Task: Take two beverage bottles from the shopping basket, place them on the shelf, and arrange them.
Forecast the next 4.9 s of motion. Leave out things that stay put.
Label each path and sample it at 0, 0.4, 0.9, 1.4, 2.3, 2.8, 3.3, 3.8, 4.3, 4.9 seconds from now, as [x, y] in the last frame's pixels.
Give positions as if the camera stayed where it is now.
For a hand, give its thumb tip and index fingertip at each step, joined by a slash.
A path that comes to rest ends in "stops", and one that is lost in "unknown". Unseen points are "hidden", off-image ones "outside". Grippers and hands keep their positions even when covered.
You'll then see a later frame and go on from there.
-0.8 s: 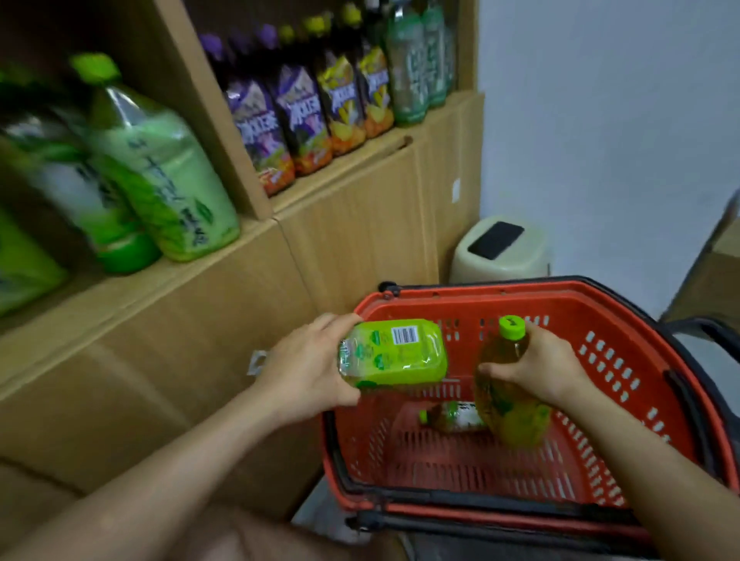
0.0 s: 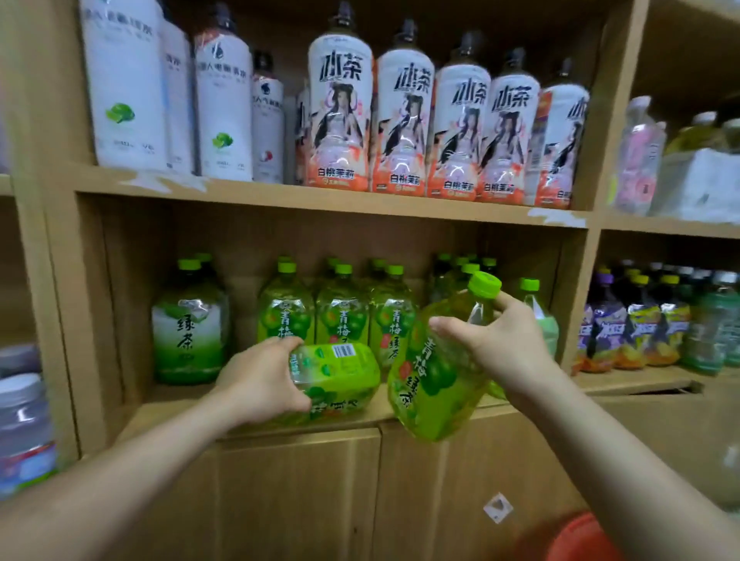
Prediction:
large green plum tea bottle: [331, 376] [314, 376] [313, 374] [274, 371] [290, 344] stops
large green plum tea bottle: [442, 364] [388, 364] [396, 348] [394, 344] [389, 346] [347, 340] stops
large green grape tea bottle with pale label: [535, 330] [535, 330] [535, 330] [535, 330] [535, 330] [535, 330] [535, 330] [512, 339] [504, 341] [414, 334]
small green tea bottle: [462, 323] [462, 323] [462, 323] [462, 323] [462, 323] [462, 323] [462, 323] [462, 323] [450, 328] [394, 341]
left hand: [313, 402]/[306, 334] [312, 393]/[288, 334] [303, 412]/[281, 335] [250, 357]/[252, 341] [300, 362]/[267, 304] [304, 366]/[267, 305] [293, 374]/[281, 309] [447, 364]/[434, 323] [468, 339]/[441, 320] [415, 355]/[386, 320]
right hand: [427, 324]/[453, 308] [360, 322]/[401, 289] [398, 320]/[411, 288] [272, 406]/[272, 318] [365, 354]/[420, 309] [330, 349]/[378, 311] [391, 332]/[432, 284] [488, 349]/[550, 310] [483, 355]/[537, 306] [418, 327]/[425, 304]

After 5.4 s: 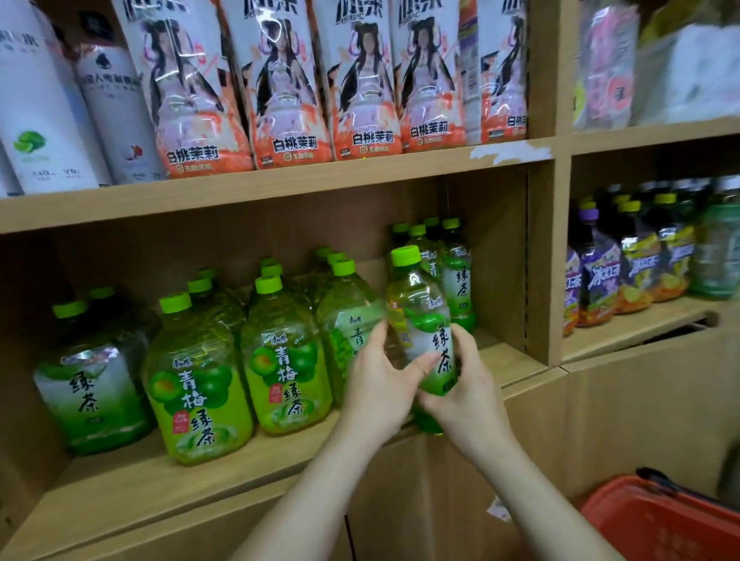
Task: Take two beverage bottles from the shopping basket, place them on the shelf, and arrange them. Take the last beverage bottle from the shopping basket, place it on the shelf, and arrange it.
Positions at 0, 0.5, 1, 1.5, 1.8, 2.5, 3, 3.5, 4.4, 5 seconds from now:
small green tea bottle: [421, 335] [477, 301] [479, 285] stops
small green tea bottle: hidden hidden hidden outside outside outside outside outside [445, 299] [445, 291]
left hand: [436, 357]/[414, 327] [493, 314]/[468, 303] [491, 310]/[462, 295] [654, 466]/[676, 469] outside outside outside outside/[707, 486] [462, 323]/[432, 309] [461, 334]/[432, 325]
right hand: [404, 393]/[436, 326] [498, 366]/[520, 316] [534, 368]/[551, 307] [712, 532]/[679, 485] outside outside outside outside [530, 402]/[538, 349] [473, 350]/[484, 311]

